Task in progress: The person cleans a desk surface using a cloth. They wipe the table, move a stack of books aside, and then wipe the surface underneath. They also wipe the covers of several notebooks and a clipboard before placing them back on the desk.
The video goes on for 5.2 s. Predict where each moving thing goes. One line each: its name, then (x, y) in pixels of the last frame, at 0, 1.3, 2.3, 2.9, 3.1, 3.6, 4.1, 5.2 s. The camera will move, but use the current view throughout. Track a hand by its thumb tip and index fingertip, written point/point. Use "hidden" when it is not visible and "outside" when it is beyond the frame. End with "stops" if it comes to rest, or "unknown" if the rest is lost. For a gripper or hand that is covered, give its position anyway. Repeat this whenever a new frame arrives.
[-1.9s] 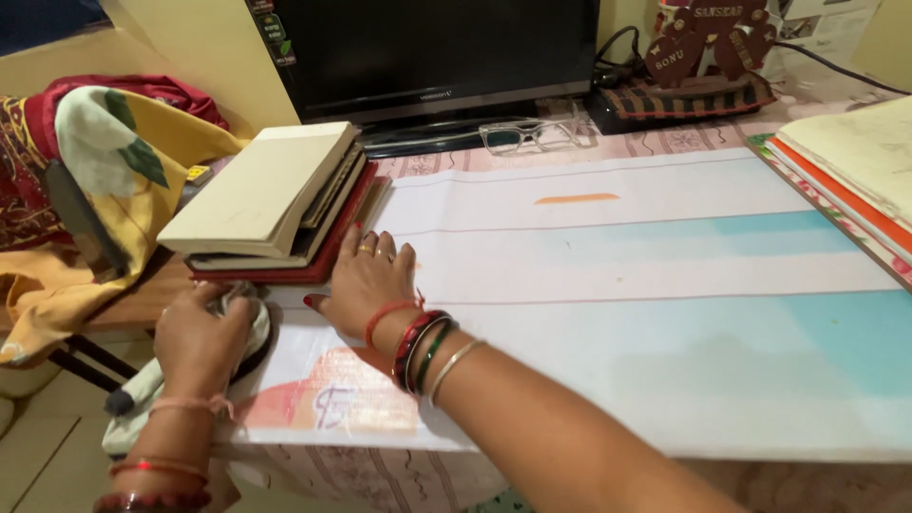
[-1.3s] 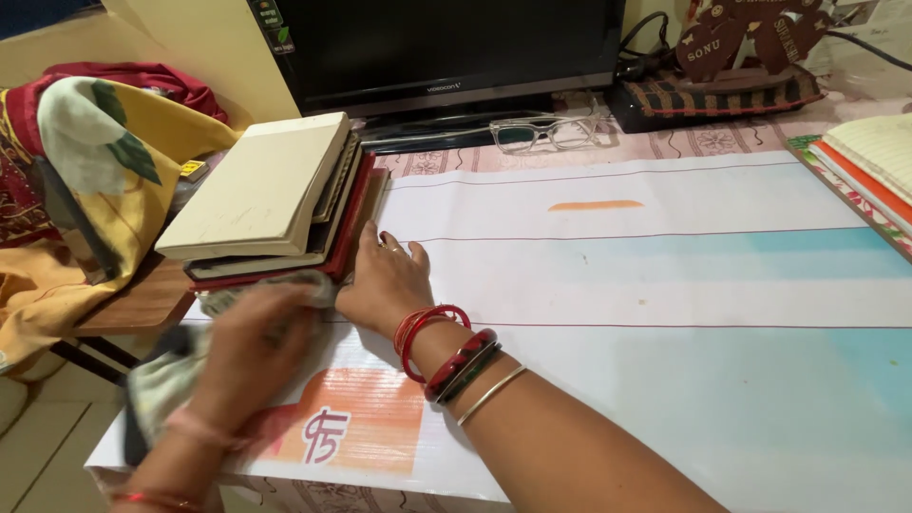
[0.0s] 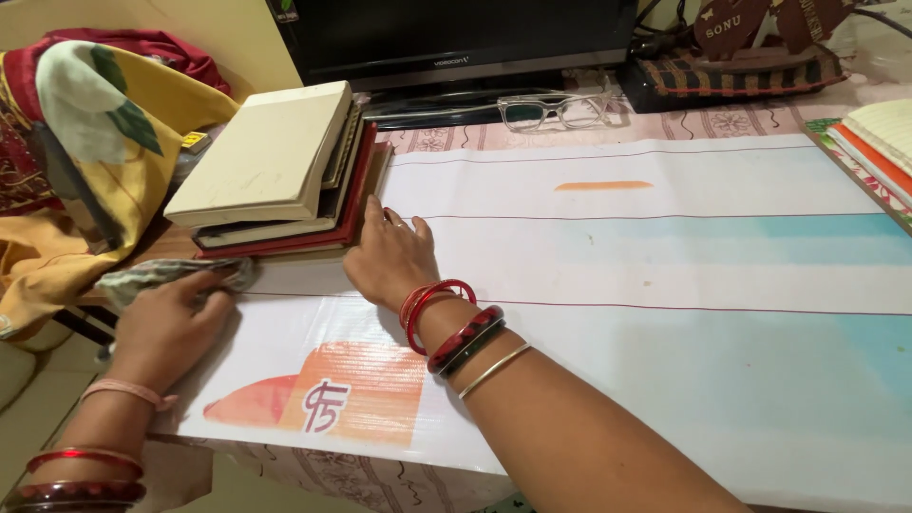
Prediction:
pale green cloth with dark trim: (171, 285) (173, 333) (282, 375) (149, 382) (123, 430) (166, 505) outside (137, 488)
left hand: (225, 295)/(223, 280) (187, 324)/(165, 314) (356, 371)/(339, 332) (118, 353)/(126, 360) (69, 406)/(14, 393) (171, 449)/(163, 423) (117, 478)/(96, 447) (119, 421)/(93, 425)
right hand: (365, 257)/(380, 194) (373, 243)/(379, 196) (367, 239)/(377, 193) (360, 271)/(370, 210) (351, 310)/(366, 235) (308, 405)/(338, 335) (302, 414)/(330, 344) (283, 460)/(300, 373)

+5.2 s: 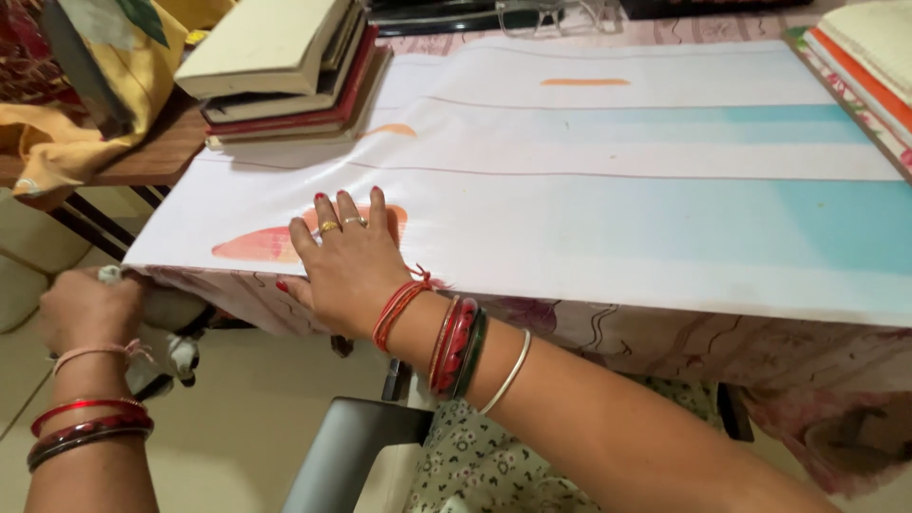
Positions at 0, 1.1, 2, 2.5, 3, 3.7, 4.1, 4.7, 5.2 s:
pale green cloth with dark trim: (157, 339) (242, 231) (433, 118) (429, 76) (417, 126) (515, 99) (461, 119) (482, 118) (482, 118)
left hand: (136, 278)/(112, 283) (297, 180)/(299, 157) (486, 72)/(468, 29) (467, 46)/(448, 30) (470, 92)/(455, 80) (592, 73)/(584, 44) outside (196, 118)/(209, 135) (217, 123)/(211, 126)
right hand: (290, 285)/(303, 217) (361, 223)/(384, 165) (481, 133)/(505, 85) (484, 125)/(510, 79) (593, 30)/(623, 31) (624, 14)/(626, 20) (489, 73)/(495, 40) (293, 133)/(337, 70) (313, 145)/(349, 81)

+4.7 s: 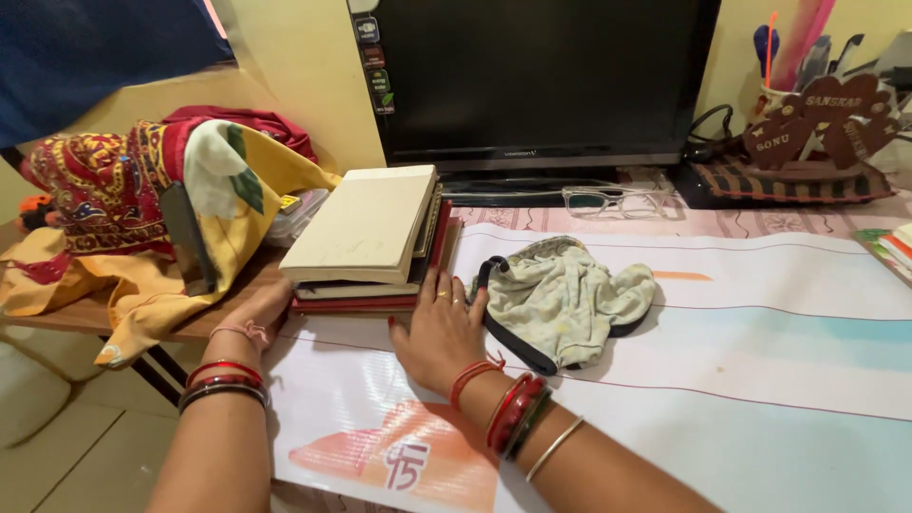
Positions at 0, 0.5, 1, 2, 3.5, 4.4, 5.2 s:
pale green cloth with dark trim: (561, 302) (561, 302) (561, 302) (561, 302) (617, 296) (677, 303) outside
stack of books: (370, 235) (372, 238) (374, 251) (366, 254) (588, 303) stops
left hand: (292, 280)/(297, 291) (305, 280)/(298, 280) (306, 277)/(297, 277) (287, 304)/(279, 293) (658, 321)/(626, 272) (734, 301)/(691, 261) outside
right hand: (394, 324)/(439, 267) (407, 331)/(444, 271) (413, 337)/(451, 276) (459, 334)/(476, 295) (717, 322)/(736, 286) (898, 300)/(890, 277) outside

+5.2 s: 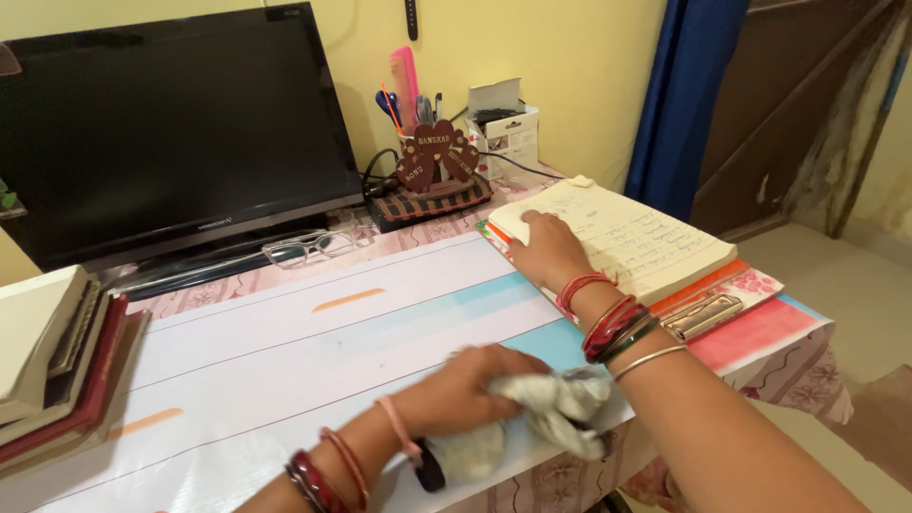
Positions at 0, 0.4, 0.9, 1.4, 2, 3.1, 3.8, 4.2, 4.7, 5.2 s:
pale green cloth with dark trim: (513, 416) (371, 314) (375, 317) (324, 294) (304, 311) (345, 287) (269, 334) (360, 342) (368, 324) (374, 400)
handwritten ruled notebook: (616, 239) (605, 233) (619, 231) (549, 257) (384, 364) (389, 362) (386, 364) (370, 363) (370, 365) (365, 347)
left hand: (515, 406)/(542, 378) (377, 297)/(375, 284) (382, 304)/(378, 287) (319, 279)/(314, 273) (313, 267)/(296, 276) (359, 271)/(351, 255) (284, 315)/(272, 305) (410, 330)/(384, 292) (413, 313)/(400, 277) (418, 382)/(409, 335)
right hand: (513, 241)/(526, 216) (542, 261)/(558, 249) (557, 246)/(556, 246) (472, 266)/(453, 244) (385, 318)/(398, 284) (422, 301)/(415, 277) (421, 304)/(414, 281) (425, 308)/(422, 288) (432, 269)/(441, 262) (419, 276)/(426, 291)

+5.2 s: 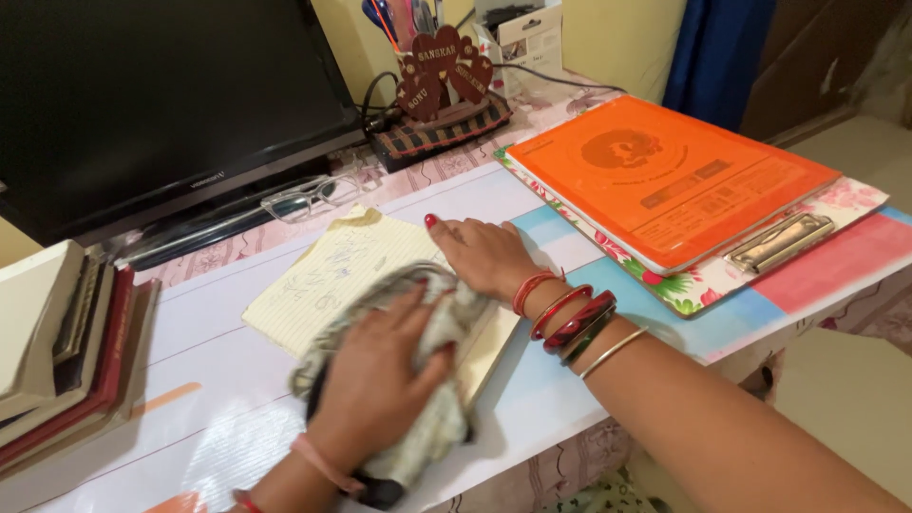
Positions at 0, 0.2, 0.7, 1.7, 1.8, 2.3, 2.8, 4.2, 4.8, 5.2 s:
pale green cloth with dark trim: (396, 373) (299, 333) (365, 339) (396, 352) (388, 354) (236, 316) (227, 322) (355, 296) (370, 248) (377, 218)
handwritten ruled notebook: (382, 313) (399, 326) (393, 327) (369, 317) (368, 321) (402, 316) (401, 304) (395, 295) (394, 298) (386, 310)
left hand: (444, 352)/(429, 298) (338, 309)/(325, 278) (427, 328)/(411, 276) (452, 341)/(428, 290) (445, 342)/(421, 294) (249, 282)/(231, 284) (235, 286)/(226, 288) (431, 266)/(419, 234) (434, 227)/(437, 205) (439, 188)/(442, 185)
right hand: (435, 228)/(445, 243) (428, 245)/(435, 239) (440, 225)/(443, 235) (440, 231)/(454, 207) (439, 236)/(450, 219) (352, 316)/(373, 294) (337, 363)/(326, 320) (439, 224)/(431, 238) (418, 257)/(420, 228) (418, 252)/(424, 234)

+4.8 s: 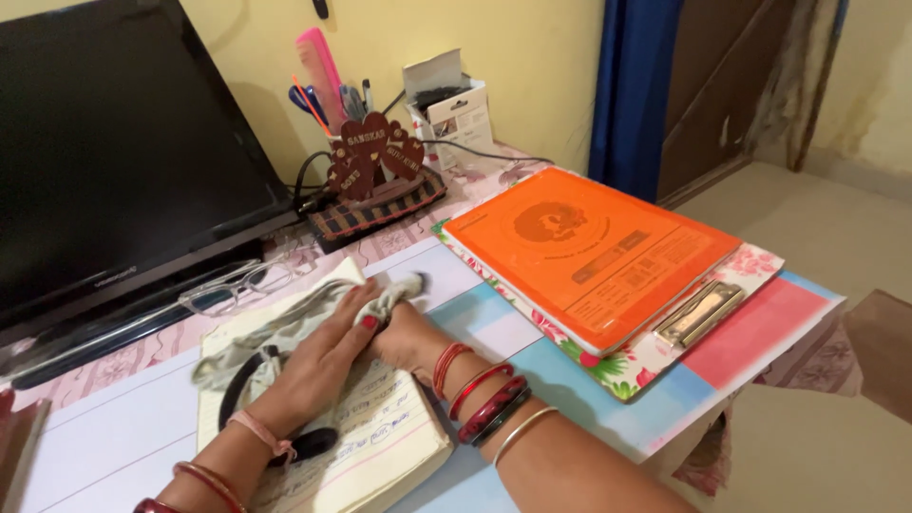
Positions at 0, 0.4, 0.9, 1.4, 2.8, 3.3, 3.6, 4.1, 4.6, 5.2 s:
pale green cloth with dark trim: (292, 349) (301, 311) (206, 377) (151, 375) (104, 450) (206, 373) (120, 433) (55, 404) (1, 312) (405, 394)
handwritten ruled notebook: (325, 399) (322, 412) (323, 413) (314, 434) (300, 445) (311, 421) (306, 432) (264, 437) (230, 429) (230, 429)
left hand: (363, 320)/(368, 290) (369, 274)/(374, 267) (262, 340)/(244, 323) (134, 291)/(112, 282) (86, 411)/(64, 385) (310, 318)/(311, 287) (234, 352)/(217, 322) (60, 376)/(42, 368) (39, 343)/(20, 318) (428, 283)/(421, 268)
right hand: (350, 350)/(353, 314) (351, 343)/(358, 318) (346, 345)/(354, 318) (366, 306)/(362, 323) (339, 353)/(350, 319) (348, 338)/(350, 311) (344, 346)/(350, 306) (309, 345)/(317, 313) (348, 308)/(352, 303) (467, 256)/(468, 232)

